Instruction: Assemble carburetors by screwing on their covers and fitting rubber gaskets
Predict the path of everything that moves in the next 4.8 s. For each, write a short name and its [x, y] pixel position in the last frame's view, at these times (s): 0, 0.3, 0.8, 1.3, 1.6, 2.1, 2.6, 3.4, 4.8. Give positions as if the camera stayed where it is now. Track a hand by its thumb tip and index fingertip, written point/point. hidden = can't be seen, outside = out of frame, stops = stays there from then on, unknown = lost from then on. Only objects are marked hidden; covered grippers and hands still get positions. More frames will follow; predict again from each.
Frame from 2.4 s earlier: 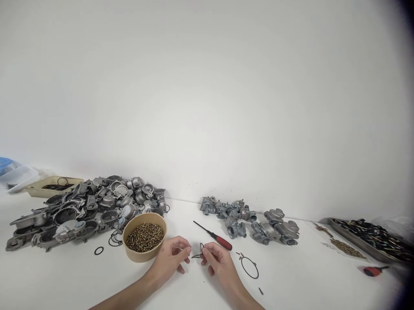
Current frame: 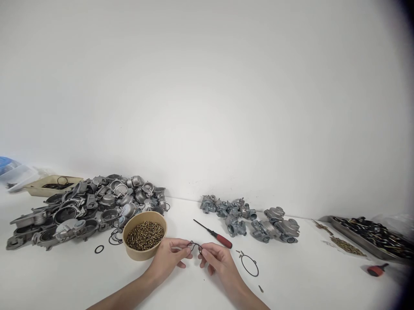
left hand: [193, 247]/[194, 246] [194, 251]/[194, 246] [193, 249]/[186, 242] [192, 252]/[188, 240] [192, 249]/[188, 239] [192, 250]/[187, 240] [193, 250]/[188, 241] [194, 254]/[190, 243] [193, 254]/[189, 244]
right hand: [203, 249]/[198, 251] [201, 251]/[198, 251] [200, 252]/[201, 259] [201, 249]/[199, 258] [202, 247]/[199, 255] [203, 247]/[201, 255] [202, 246]/[199, 250] stops

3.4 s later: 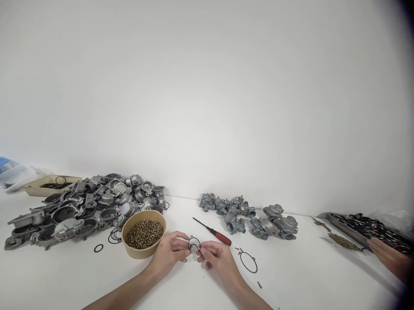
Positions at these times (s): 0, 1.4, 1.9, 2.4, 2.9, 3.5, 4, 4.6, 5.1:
black rubber gasket: [195, 245] [194, 247] [195, 249] [197, 250] [198, 249] [194, 252] [193, 255] [194, 253] [196, 253]
left hand: [193, 251]/[189, 241] [192, 252]/[189, 242] [192, 250]/[189, 248] [194, 260]/[195, 249] [196, 262]/[196, 250] [193, 247]/[193, 262] [192, 251]/[193, 269] [194, 250]/[197, 265] [193, 248]/[194, 248]
right hand: [200, 247]/[198, 249] [200, 248]/[200, 249] [200, 247]/[202, 246] [202, 249]/[205, 246] [204, 245]/[206, 243] [193, 260]/[194, 261] [192, 258]/[190, 264] [195, 252]/[193, 259] [196, 252]/[196, 261]

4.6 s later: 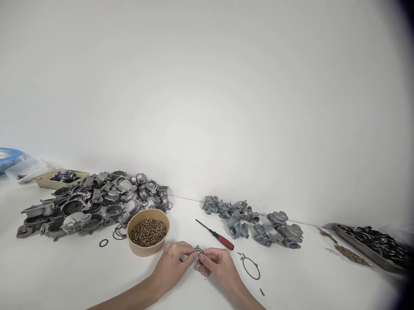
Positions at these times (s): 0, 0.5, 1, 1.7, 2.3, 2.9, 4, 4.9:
left hand: [198, 250]/[200, 265] [197, 249]/[197, 248] [197, 255]/[197, 248] [197, 255]/[199, 260] [196, 258]/[198, 252] [199, 259]/[198, 256] [200, 261]/[197, 256] [200, 263]/[198, 258]

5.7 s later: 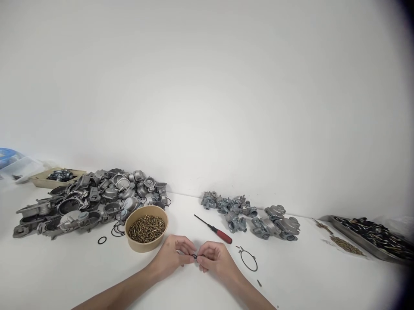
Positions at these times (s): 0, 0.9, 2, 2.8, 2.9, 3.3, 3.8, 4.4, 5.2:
black rubber gasket: [195, 257] [196, 263] [197, 266] [200, 264] [200, 263] [200, 263] [197, 259] stops
left hand: [195, 261]/[195, 253] [195, 274]/[201, 259] [193, 274]/[200, 264] [196, 270]/[200, 257] [196, 271]/[199, 259] [200, 272]/[200, 260] [200, 268]/[198, 258] [197, 261]/[198, 253] [196, 257]/[195, 246]
right hand: [196, 258]/[199, 258] [197, 264]/[194, 263] [197, 262]/[197, 266] [201, 263]/[203, 254] [200, 263]/[203, 255] [199, 263]/[202, 255] [196, 262]/[201, 255] [197, 261]/[200, 255] [198, 253]/[198, 258]

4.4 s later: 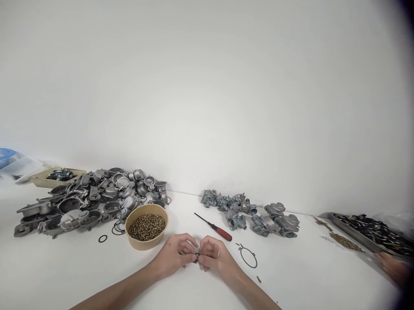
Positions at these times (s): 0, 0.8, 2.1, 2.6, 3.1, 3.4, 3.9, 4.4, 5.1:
black rubber gasket: [197, 257] [196, 254] [196, 253] [196, 250] [195, 252] [197, 247] [197, 241] [197, 242] [197, 244]
left hand: [196, 258]/[198, 250] [196, 255]/[195, 244] [198, 256]/[198, 256] [200, 254]/[200, 257] [198, 252]/[201, 251] [196, 248]/[198, 248] [194, 244]/[194, 240] [195, 242]/[191, 241] [198, 250]/[199, 249]
right hand: [197, 258]/[200, 252] [198, 251]/[198, 256] [196, 256]/[197, 259] [198, 253]/[193, 258] [194, 259]/[197, 256] [199, 245]/[202, 252] [202, 242]/[204, 249] [202, 243]/[200, 246] [201, 247]/[202, 246]

